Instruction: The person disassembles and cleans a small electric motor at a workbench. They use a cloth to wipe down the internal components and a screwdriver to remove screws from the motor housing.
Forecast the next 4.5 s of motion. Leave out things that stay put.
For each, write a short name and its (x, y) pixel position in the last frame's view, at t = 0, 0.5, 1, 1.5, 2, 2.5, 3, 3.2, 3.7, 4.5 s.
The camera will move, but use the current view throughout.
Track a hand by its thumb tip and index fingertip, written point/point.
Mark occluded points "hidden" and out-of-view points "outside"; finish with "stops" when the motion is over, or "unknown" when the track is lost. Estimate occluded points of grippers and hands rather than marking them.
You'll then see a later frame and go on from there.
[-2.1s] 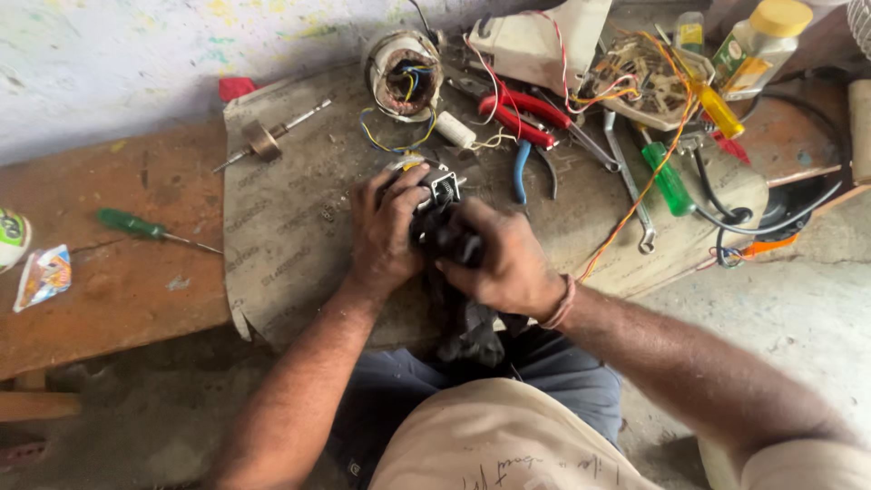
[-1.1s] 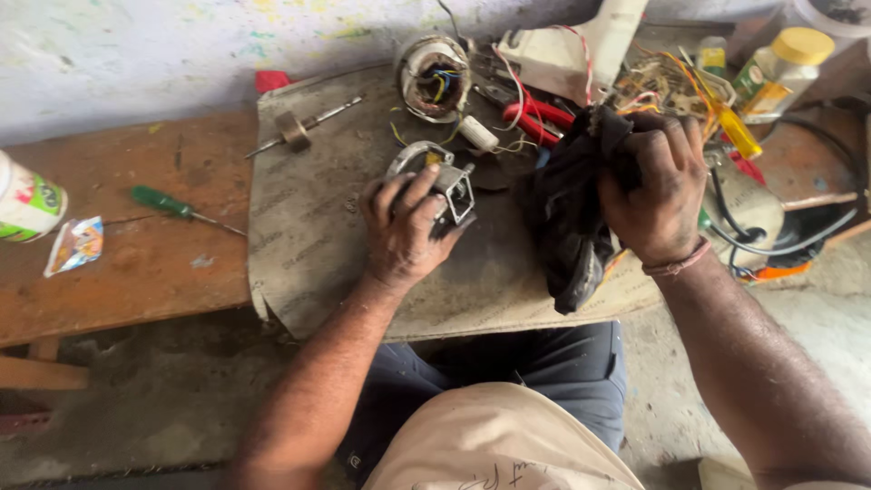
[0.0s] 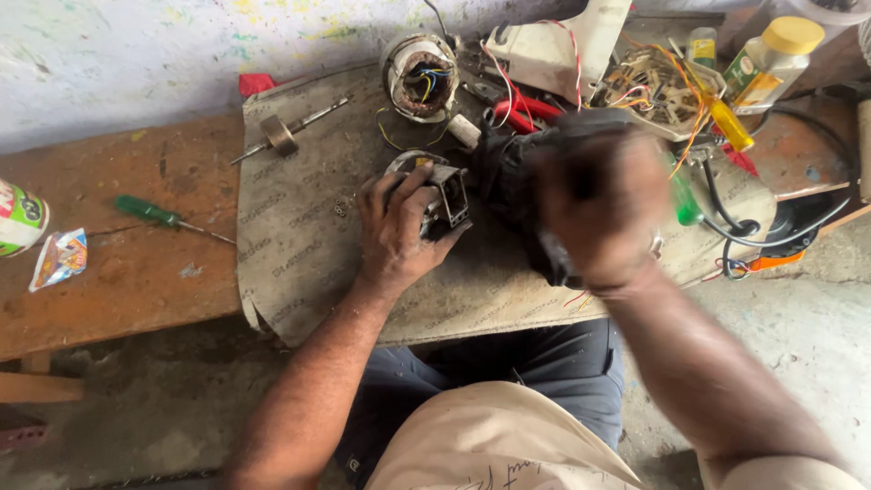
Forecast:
metal motor end cover with gearbox: (429, 191) (423, 186) (423, 189) (428, 185) (426, 191) (427, 200) (426, 189) (422, 205) (403, 181) (396, 193)
black cloth: (538, 191) (523, 170) (518, 170) (525, 167) (544, 184) (519, 200) (506, 180) (508, 177) (539, 188) (521, 205)
left hand: (463, 222)/(430, 190) (452, 222)/(430, 185) (442, 227)/(431, 190) (448, 222)/(433, 183) (458, 216)/(421, 178) (461, 214)/(423, 175) (454, 210)/(419, 174) (446, 214)/(414, 177) (445, 208)/(371, 173) (375, 223)/(348, 149)
right hand: (540, 153)/(576, 151) (463, 243)/(459, 206) (498, 255)/(462, 207) (460, 229)/(467, 212) (559, 109)/(560, 87) (457, 170)/(450, 154) (488, 136)/(495, 124) (440, 164)/(435, 151) (602, 114)/(608, 87) (574, 168)/(556, 159)

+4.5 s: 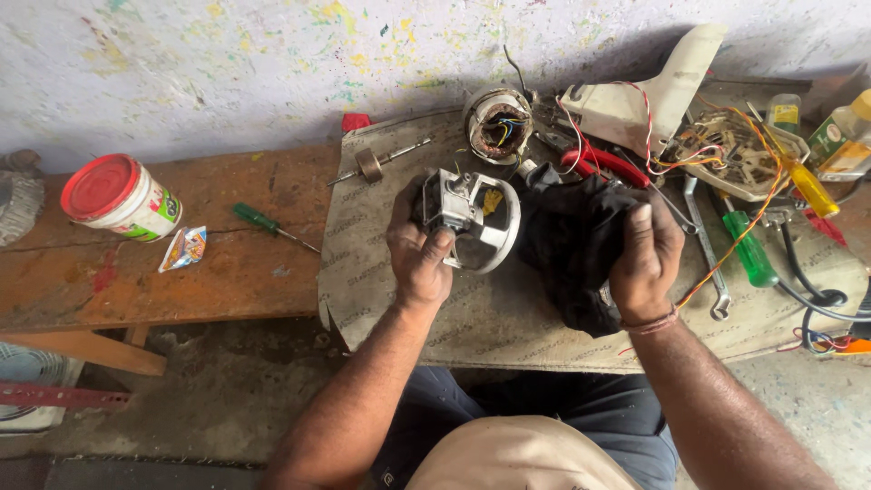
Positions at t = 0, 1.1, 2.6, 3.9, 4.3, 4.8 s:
metal motor end cover with gearbox: (465, 214) (486, 259) (485, 255) (476, 260) (494, 270) (426, 210)
black cloth: (578, 238) (584, 239) (578, 218) (571, 216) (572, 256) (556, 264)
left hand: (445, 236)/(429, 175) (512, 304)/(489, 222) (508, 284)/(489, 205) (498, 289)/(486, 215) (514, 313)/(501, 226) (369, 196)/(411, 172)
right hand: (633, 208)/(616, 199) (529, 256)/(539, 253) (532, 260)/(524, 231) (517, 270)/(513, 241) (558, 192)/(557, 175) (567, 215)/(593, 207)

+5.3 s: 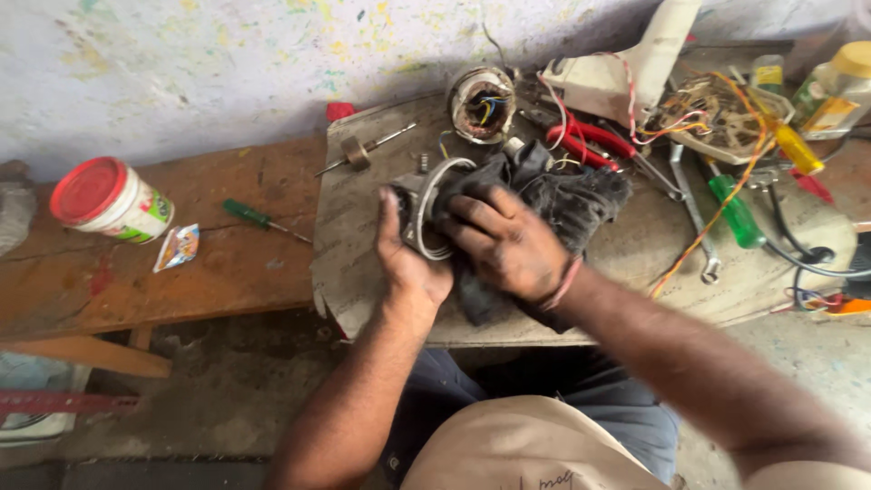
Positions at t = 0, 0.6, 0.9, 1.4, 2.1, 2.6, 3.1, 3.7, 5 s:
metal motor end cover with gearbox: (433, 207) (408, 207) (258, 182) (261, 208) (270, 217) stops
black cloth: (544, 211) (537, 262) (545, 243) (543, 242) (656, 181) (655, 181) (655, 177) (661, 175) (682, 174)
motor stator housing with wires: (482, 105) (482, 105) (482, 105) (482, 105) (477, 115) (476, 120) (476, 141) (455, 171) (451, 155)
white cylindrical capacitor: (513, 146) (513, 146) (513, 146) (513, 146) (513, 146) (513, 146) (513, 146) (513, 146) (501, 177)
left hand: (378, 193)/(420, 177) (348, 197)/(381, 177) (287, 176)/(218, 169) (295, 198)/(206, 177) (482, 64)/(463, 82) (500, 68)/(469, 83) (493, 90)/(451, 101) (473, 118)/(408, 125) (453, 98)/(414, 117)
right hand: (471, 253)/(440, 217) (536, 214)/(521, 190) (544, 254)/(537, 230) (531, 250)/(552, 204) (637, 195)/(661, 168) (625, 204)/(652, 174) (629, 204)/(658, 180) (613, 213)/(665, 173) (511, 154)/(514, 147)

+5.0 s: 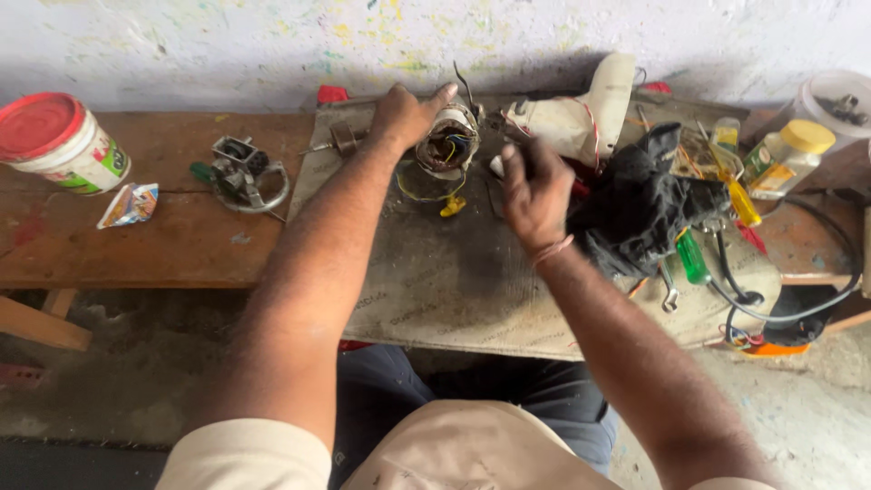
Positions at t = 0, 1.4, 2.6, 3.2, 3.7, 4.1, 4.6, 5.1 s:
motor stator housing with wires: (446, 143) (432, 88) (433, 86) (434, 83) (434, 82) stops
left hand: (455, 92)/(411, 105) (414, 58)/(430, 67) (429, 95)/(412, 68) (423, 92)/(412, 74) (409, 104)/(407, 83) (416, 109)/(413, 94) (414, 102)/(410, 97) (413, 100)/(410, 85)
right hand: (509, 149)/(511, 143) (443, 116)/(444, 78) (454, 125)/(456, 64) (462, 116)/(476, 75) (451, 120)/(470, 77) (447, 119)/(472, 81) (448, 120)/(479, 71) (452, 116)/(478, 70)

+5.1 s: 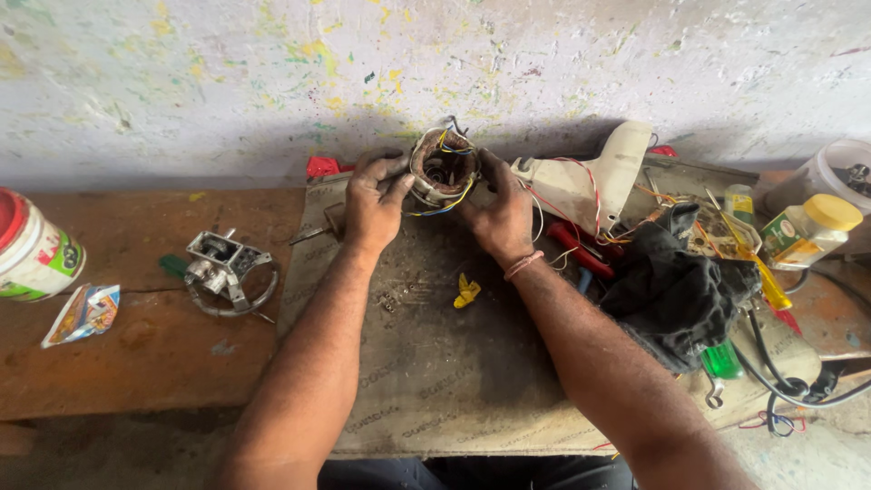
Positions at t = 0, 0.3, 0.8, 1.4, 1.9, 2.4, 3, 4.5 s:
motor stator housing with wires: (444, 165) (444, 166) (446, 167) (446, 164) (449, 168) (451, 168) (439, 167) (453, 218)
white plastic fan stand: (591, 186) (591, 186) (591, 186) (591, 186) (591, 186) (591, 186) (591, 186) (607, 197)
left hand: (411, 178)/(407, 162) (400, 165)/(399, 151) (418, 208)/(415, 217) (418, 138)/(410, 124) (423, 148)/(432, 131) (439, 165)/(436, 137) (425, 118)/(416, 132) (475, 179)/(462, 200)
right hand: (455, 199)/(484, 151) (455, 204)/(486, 146) (452, 206)/(493, 140) (445, 215)/(491, 142) (442, 216)/(487, 144) (442, 217)/(487, 143) (524, 161)/(544, 135) (513, 212)/(520, 188)

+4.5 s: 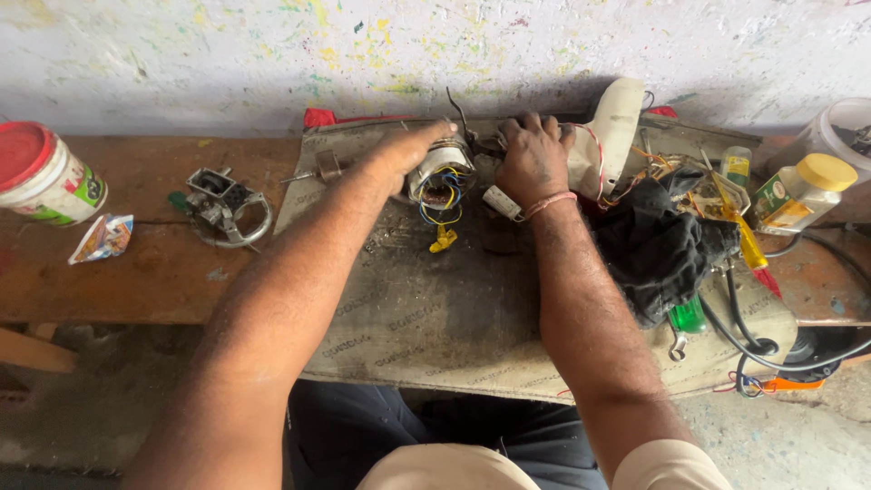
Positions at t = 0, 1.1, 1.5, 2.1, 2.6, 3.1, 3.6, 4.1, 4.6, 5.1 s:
black cloth: (660, 245) (660, 245) (660, 245) (609, 248) (605, 242) (609, 235) (532, 188) (537, 199) (529, 195) (520, 196)
motor stator housing with wires: (440, 166) (444, 175) (444, 177) (458, 175) (458, 171) (452, 171) (435, 187) (450, 179) (442, 182) (440, 183)
left hand: (457, 125)/(451, 150) (467, 216)/(404, 144) (454, 210)/(395, 142) (475, 203)/(457, 148) (466, 195)/(450, 147) (469, 210)/(416, 122) (464, 215)/(406, 128) stops
right hand: (498, 161)/(505, 137) (504, 159)/(511, 133) (650, 170)/(686, 165) (584, 242)/(592, 240) (542, 260)/(549, 256) (603, 224)/(607, 236) (450, 207)/(432, 150) (538, 141)/(513, 115) (475, 199)/(468, 174) (456, 200)/(457, 163)

